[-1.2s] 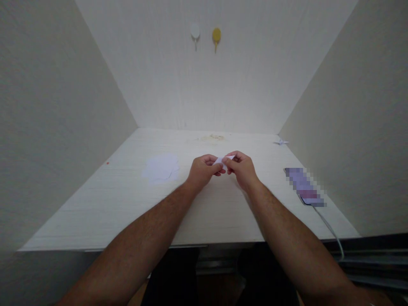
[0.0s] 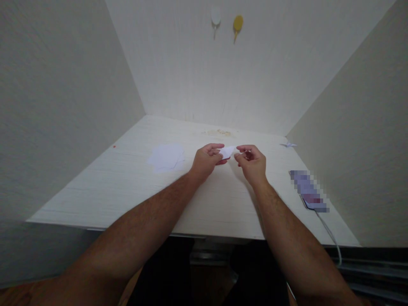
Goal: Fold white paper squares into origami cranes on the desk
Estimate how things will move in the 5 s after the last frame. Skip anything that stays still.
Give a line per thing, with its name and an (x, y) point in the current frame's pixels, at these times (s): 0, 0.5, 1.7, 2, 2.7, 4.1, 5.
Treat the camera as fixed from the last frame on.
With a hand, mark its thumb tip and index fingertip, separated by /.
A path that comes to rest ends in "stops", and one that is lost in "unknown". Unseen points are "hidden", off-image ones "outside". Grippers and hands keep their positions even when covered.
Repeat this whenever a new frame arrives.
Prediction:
partly folded white paper crane: (227, 152) (227, 155) (227, 158) (225, 162) (223, 161) (227, 155) (227, 156)
left hand: (226, 155)/(224, 147) (226, 155)/(225, 149) (229, 159)/(228, 165) (227, 159)/(226, 166) (228, 153)/(225, 159) stops
right hand: (235, 154)/(238, 149) (230, 158)/(231, 151) (228, 159)/(229, 158) (230, 159)/(227, 160) (230, 159)/(227, 157) (227, 156)/(229, 160) (229, 156)/(232, 161)

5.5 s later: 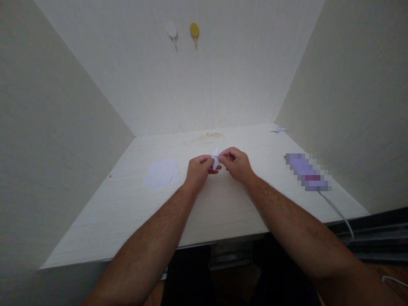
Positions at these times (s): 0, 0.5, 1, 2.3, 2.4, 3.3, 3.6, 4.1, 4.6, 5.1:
left hand: (217, 159)/(218, 160) (217, 160)/(218, 160) (216, 159)/(214, 160) (213, 156)/(210, 158) (213, 157)/(211, 158) (220, 162)/(220, 158) (220, 163)/(218, 152) stops
right hand: (220, 158)/(222, 158) (223, 160)/(220, 157) (222, 162)/(220, 160) (221, 163)/(213, 159) (219, 163)/(213, 159) (217, 164)/(215, 160) (217, 166)/(215, 160) (217, 165)/(215, 159) (218, 164)/(218, 160) (217, 164)/(218, 161)

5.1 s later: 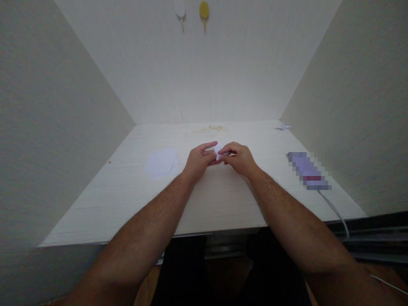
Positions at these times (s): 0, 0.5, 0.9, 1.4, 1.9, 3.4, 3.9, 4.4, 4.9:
left hand: (219, 154)/(217, 143) (218, 155)/(217, 141) (218, 156)/(219, 142) (219, 156)/(219, 141) (218, 154)/(218, 141) (210, 156)/(217, 146) (212, 154)/(218, 147) (218, 152)/(222, 145) (215, 152)/(218, 145)
right hand: (219, 156)/(220, 154) (221, 155)/(221, 157) (222, 155)/(222, 157) (223, 155)/(223, 157) (222, 155)/(223, 157) (226, 153)/(228, 154) (226, 153)/(226, 151) (225, 148)/(225, 150) (227, 149)/(220, 147)

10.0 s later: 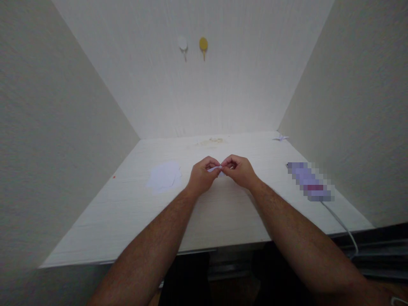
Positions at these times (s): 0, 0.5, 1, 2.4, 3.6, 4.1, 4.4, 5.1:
left hand: (222, 168)/(219, 168) (221, 170)/(219, 169) (221, 174)/(220, 170) (218, 169)/(217, 165) (215, 158)/(218, 168) (219, 165)/(217, 162) (221, 170)/(219, 172) (217, 165)/(217, 170)
right hand: (221, 169)/(223, 167) (223, 170)/(222, 169) (222, 170)/(223, 171) (223, 169)/(219, 169) (223, 166)/(223, 167) (221, 166)/(221, 165) (223, 167)/(224, 170) (219, 169)/(214, 169)

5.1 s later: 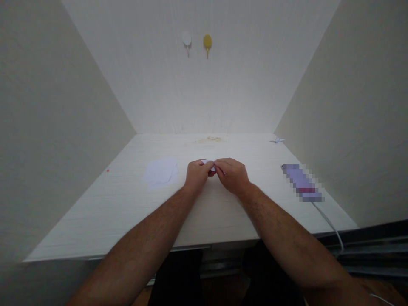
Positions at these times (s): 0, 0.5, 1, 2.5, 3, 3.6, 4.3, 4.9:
left hand: (214, 163)/(214, 168) (217, 161)/(215, 164) (219, 164)/(216, 164) (211, 155)/(212, 160) (218, 163)/(214, 161) stops
right hand: (217, 167)/(212, 167) (220, 161)/(218, 163) (221, 163)/(220, 164) (220, 163)/(216, 160) (219, 163)/(221, 165) (220, 162)/(221, 165) (221, 164)/(220, 167) (220, 167)/(216, 170)

